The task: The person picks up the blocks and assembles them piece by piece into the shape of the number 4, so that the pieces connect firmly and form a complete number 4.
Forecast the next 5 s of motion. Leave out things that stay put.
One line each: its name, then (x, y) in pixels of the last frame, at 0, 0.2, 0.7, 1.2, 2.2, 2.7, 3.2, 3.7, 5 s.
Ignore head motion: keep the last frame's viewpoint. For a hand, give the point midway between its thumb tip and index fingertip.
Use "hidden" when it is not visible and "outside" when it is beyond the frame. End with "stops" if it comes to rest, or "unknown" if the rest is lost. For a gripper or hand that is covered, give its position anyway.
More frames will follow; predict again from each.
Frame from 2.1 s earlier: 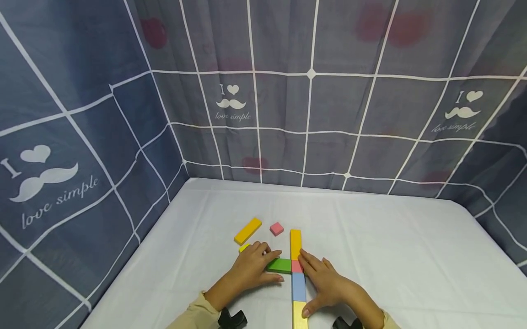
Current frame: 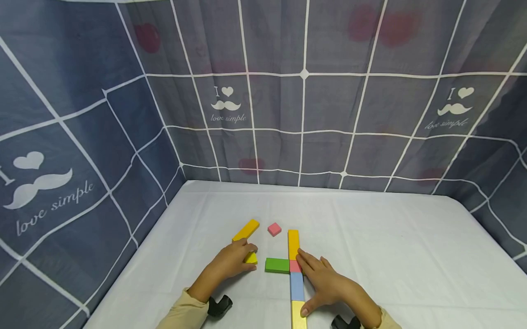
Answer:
long orange-yellow block: (246, 231) (246, 231) (246, 231) (246, 231) (246, 231) (246, 231) (246, 231) (246, 231) (260, 237)
left hand: (253, 265) (255, 267) (260, 268) (260, 268) (259, 268) (260, 269) (258, 269) (244, 255) (255, 264)

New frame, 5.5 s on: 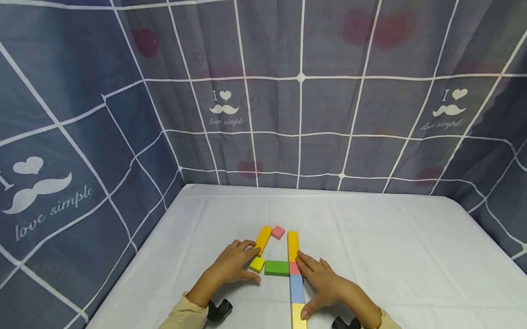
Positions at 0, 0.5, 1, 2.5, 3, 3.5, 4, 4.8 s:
left hand: (258, 269) (261, 271) (262, 271) (264, 270) (263, 270) (262, 269) (270, 253) (288, 235)

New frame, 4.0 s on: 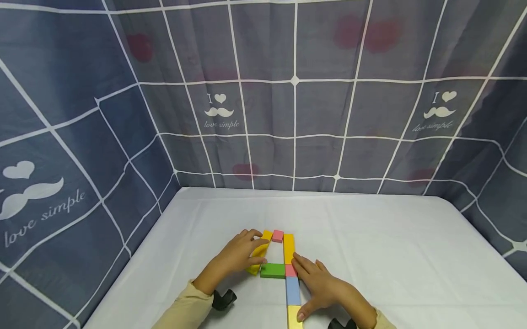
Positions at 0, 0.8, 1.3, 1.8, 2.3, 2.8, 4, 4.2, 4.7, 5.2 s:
small pink block: (278, 236) (282, 231) (284, 226) (276, 224) (275, 226) stops
left hand: (266, 255) (284, 237) (285, 231) (276, 230) (276, 231) (272, 234) (268, 236) stops

